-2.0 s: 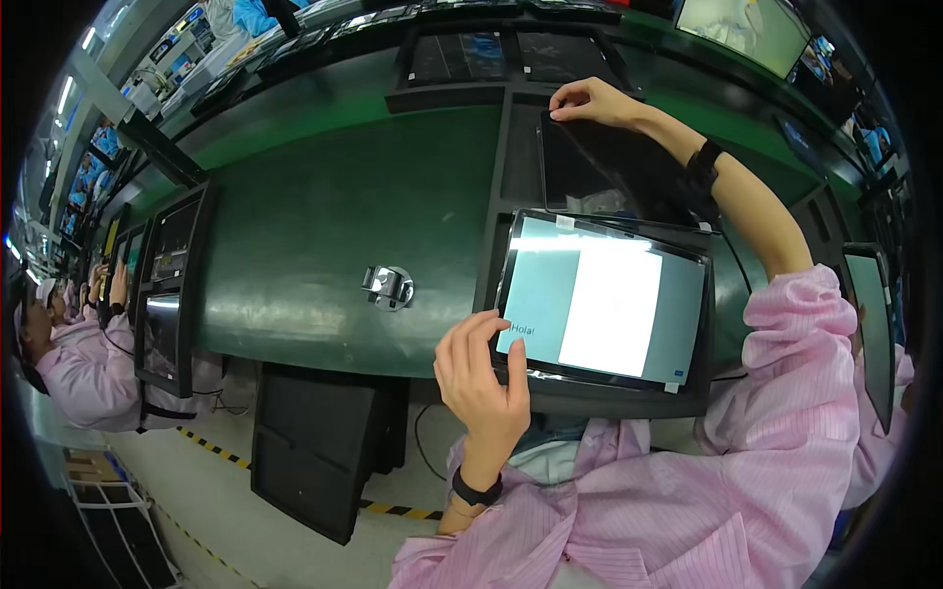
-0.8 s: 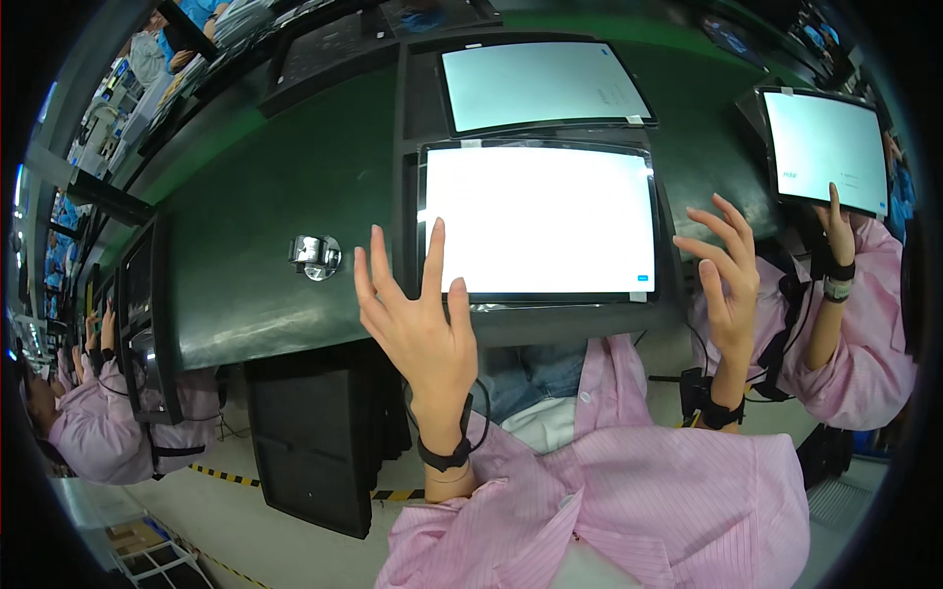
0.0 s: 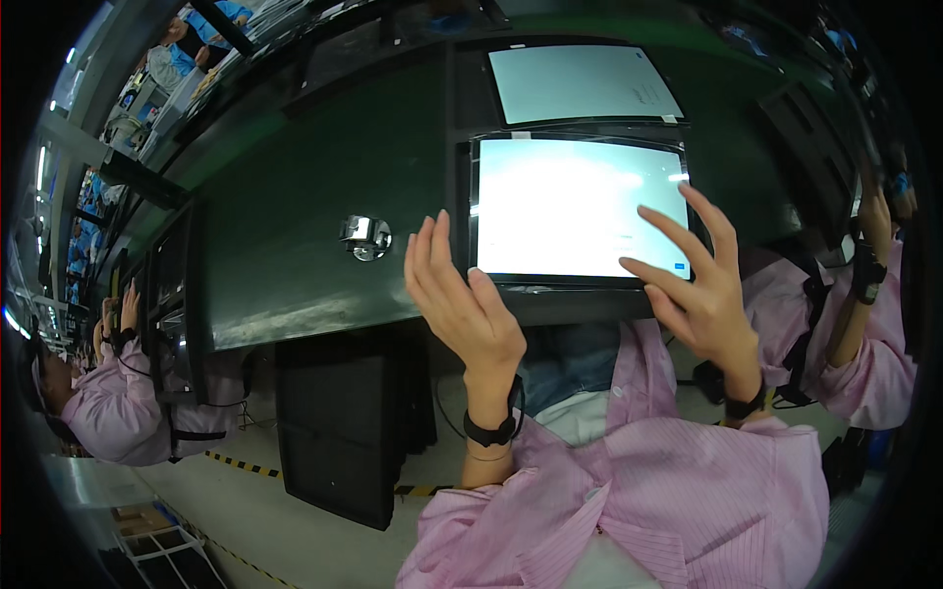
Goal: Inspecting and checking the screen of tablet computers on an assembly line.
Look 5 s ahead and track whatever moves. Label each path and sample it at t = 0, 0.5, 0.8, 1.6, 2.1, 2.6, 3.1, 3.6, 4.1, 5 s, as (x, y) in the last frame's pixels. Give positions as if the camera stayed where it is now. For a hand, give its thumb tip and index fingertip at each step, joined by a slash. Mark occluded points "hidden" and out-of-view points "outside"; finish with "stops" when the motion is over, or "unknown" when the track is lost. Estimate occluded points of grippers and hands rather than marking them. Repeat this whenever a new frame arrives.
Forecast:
left hand: (472, 267)/(444, 221) (481, 261)/(456, 219) (480, 264)/(457, 222) (474, 266)/(457, 225) (474, 273)/(455, 225) (478, 275)/(453, 226) (482, 277)/(456, 228) (482, 276)/(454, 231) (484, 276)/(456, 229) (431, 340)/(410, 314)
right hand: (658, 290)/(638, 262) (514, 144)/(488, 132) (603, 110)/(574, 96) (722, 298)/(706, 280) (618, 294)/(593, 271) (570, 158)/(540, 142) (545, 87)/(525, 85) (559, 26)/(546, 26) (650, 46)/(651, 51) (722, 146)/(703, 158)

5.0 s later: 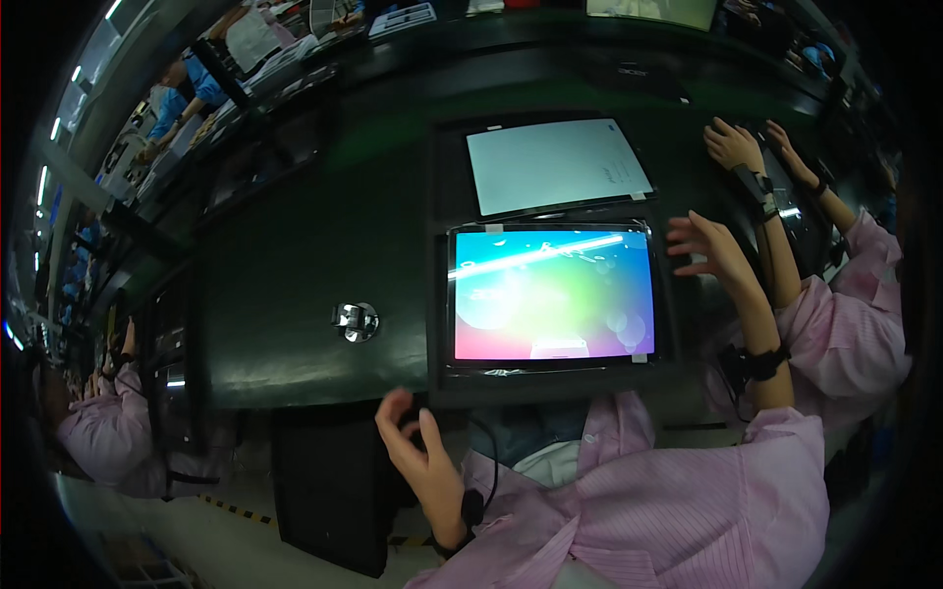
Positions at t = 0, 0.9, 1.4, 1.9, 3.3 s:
black foam tray: (550, 225) (559, 217) (439, 96) (273, 150) hidden
tablet computer: (551, 294) (556, 282) (448, 160) (299, 160) hidden
tablet computer: (557, 165) (592, 150) (453, 29) (262, 122) hidden
left hand: (415, 415)/(397, 392) (526, 353)/(507, 329) (259, 266)/(335, 226) (268, 207)/(259, 227) (230, 468)/(264, 449)
right hand: (690, 213)/(672, 223) (674, 229)/(656, 218) (572, 78)/(562, 78) (306, 97)/(306, 97) (378, 337)/(371, 335)

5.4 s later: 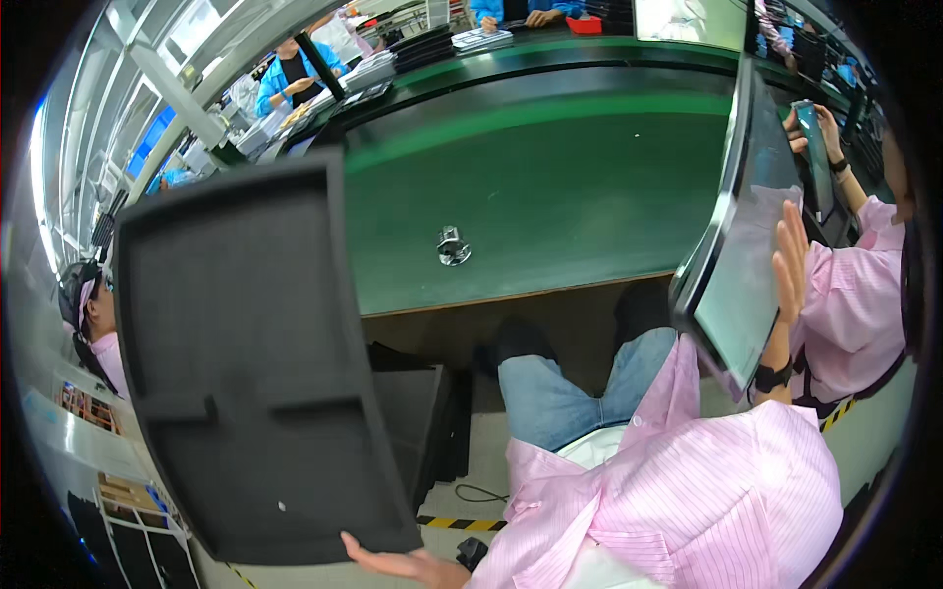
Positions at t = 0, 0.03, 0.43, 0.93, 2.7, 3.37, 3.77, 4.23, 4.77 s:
black foam tray: (258, 368) (268, 346) (520, 166) (596, 187) stops
tablet computer: (741, 236) (741, 233) (729, 242) (629, 176) (624, 194) (624, 194) (620, 196) (631, 169) (620, 171)
left hand: (358, 531)/(346, 526) (360, 521)/(348, 515) (585, 278)/(546, 267) (548, 261)/(541, 243) (697, 148)/(692, 45) unknown
right hand: (760, 242)/(773, 218) (763, 253)/(776, 230) (747, 288)/(748, 279) (670, 205)/(638, 181) (822, 165)/(842, 134) (627, 211)/(609, 163) (633, 210)/(610, 160) (665, 204)/(659, 172) (659, 188)/(659, 169)

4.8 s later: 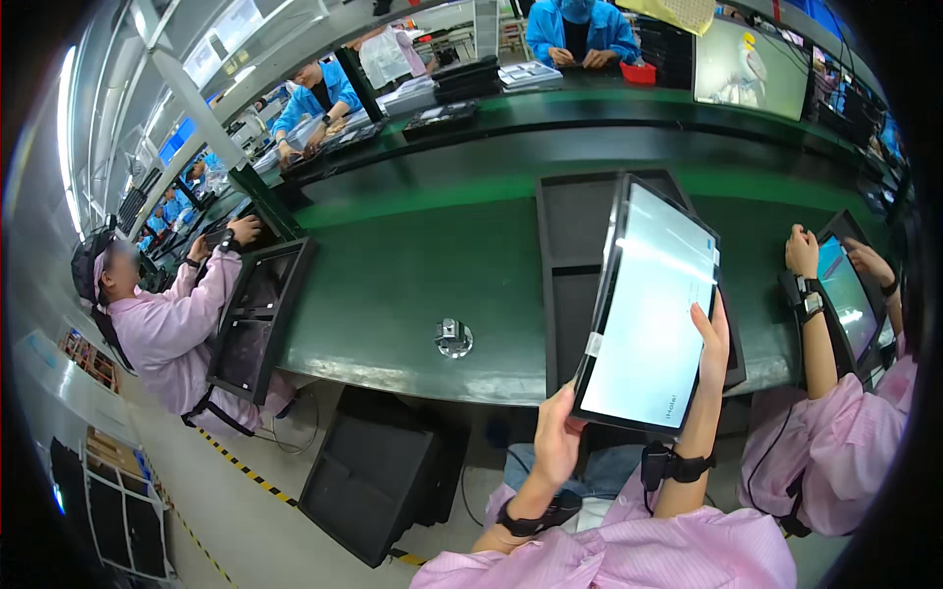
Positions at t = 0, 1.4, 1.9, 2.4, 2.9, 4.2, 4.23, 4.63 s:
tablet computer: (650, 306) (632, 332) (629, 333) (618, 334) (611, 332) (628, 337) (630, 337) (639, 329)
left hand: (552, 393)/(591, 371) (592, 453)/(612, 400) (590, 440)/(611, 395) (592, 439)/(616, 397) (591, 427)/(617, 387) (570, 442)/(597, 403) (571, 442)/(597, 403) (584, 439)/(608, 391)
right hand: (691, 307)/(696, 279) (689, 315)/(683, 285) stops

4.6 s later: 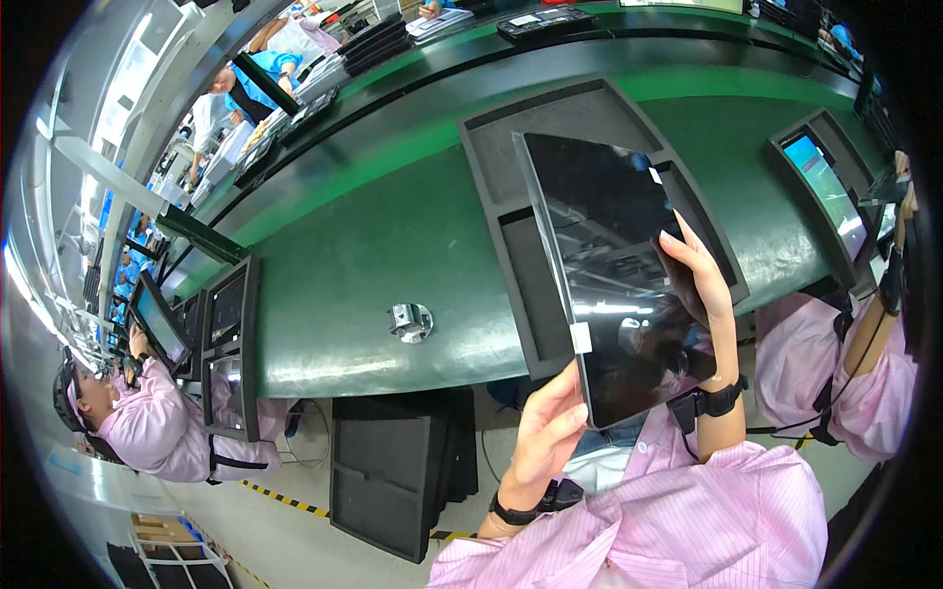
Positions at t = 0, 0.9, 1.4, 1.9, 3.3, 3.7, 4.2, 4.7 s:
tablet computer: (616, 272) (631, 266) (627, 264) (629, 266) (608, 285) stops
left hand: (579, 414)/(596, 348) (605, 396)/(610, 328) (615, 398)/(571, 329) (617, 394)/(569, 333) (546, 420)/(537, 370) (550, 427)/(540, 373) (560, 428)/(545, 365) (558, 436)/(549, 359)
right hand: (663, 233)/(652, 201) (670, 231)/(654, 204) (668, 227)/(652, 203) (667, 229)/(645, 213) (651, 240)/(652, 205) (648, 245)/(654, 206) stops

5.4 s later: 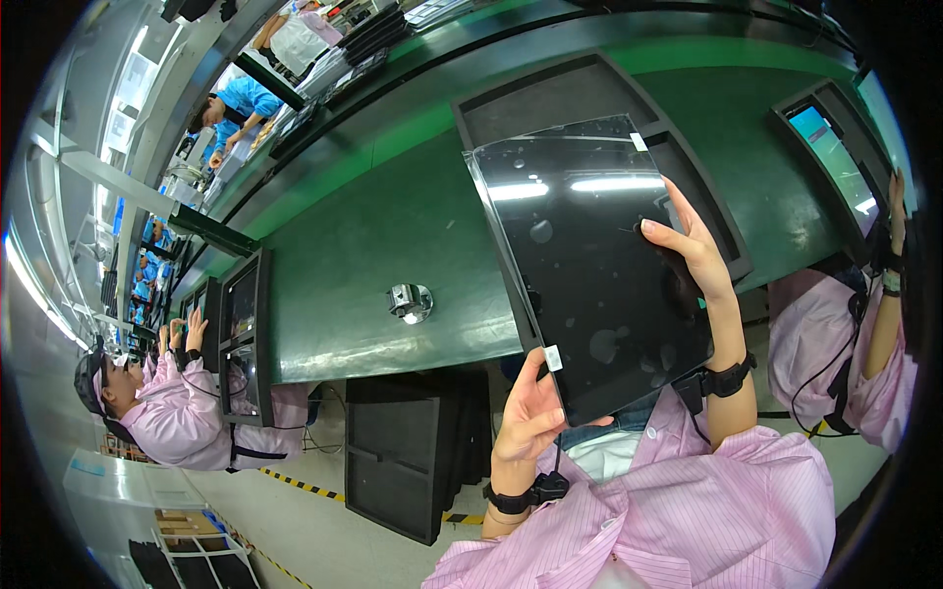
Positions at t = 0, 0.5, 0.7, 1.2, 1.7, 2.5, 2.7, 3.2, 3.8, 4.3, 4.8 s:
tablet computer: (592, 268) (591, 273) (597, 271) (600, 266) (602, 266) (624, 305) (601, 346) (609, 310) (786, 361) (770, 349) (756, 455)
clear protective film: hidden hidden hidden hidden hidden (624, 305) (601, 346) (552, 493) (706, 371) (715, 349) (696, 416)
left hand: (561, 417)/(552, 336) (568, 419)/(556, 338) (574, 432)/(545, 334) (587, 414)/(538, 340) (598, 406)/(539, 340) (504, 423)/(530, 353) (420, 337)/(463, 320) (450, 442)/(500, 446) (578, 380)/(584, 411) (594, 286)/(598, 337) (524, 488)/(516, 461)
right hand: (645, 224)/(641, 176) (647, 225)/(636, 177) (647, 219)/(635, 179) (645, 214)/(632, 178) (646, 211)/(634, 178) (701, 286)/(710, 209) (691, 311)/(691, 242) (672, 271)/(644, 272) (717, 244)/(739, 352) (800, 188)/(782, 262) (851, 235)/(794, 309)

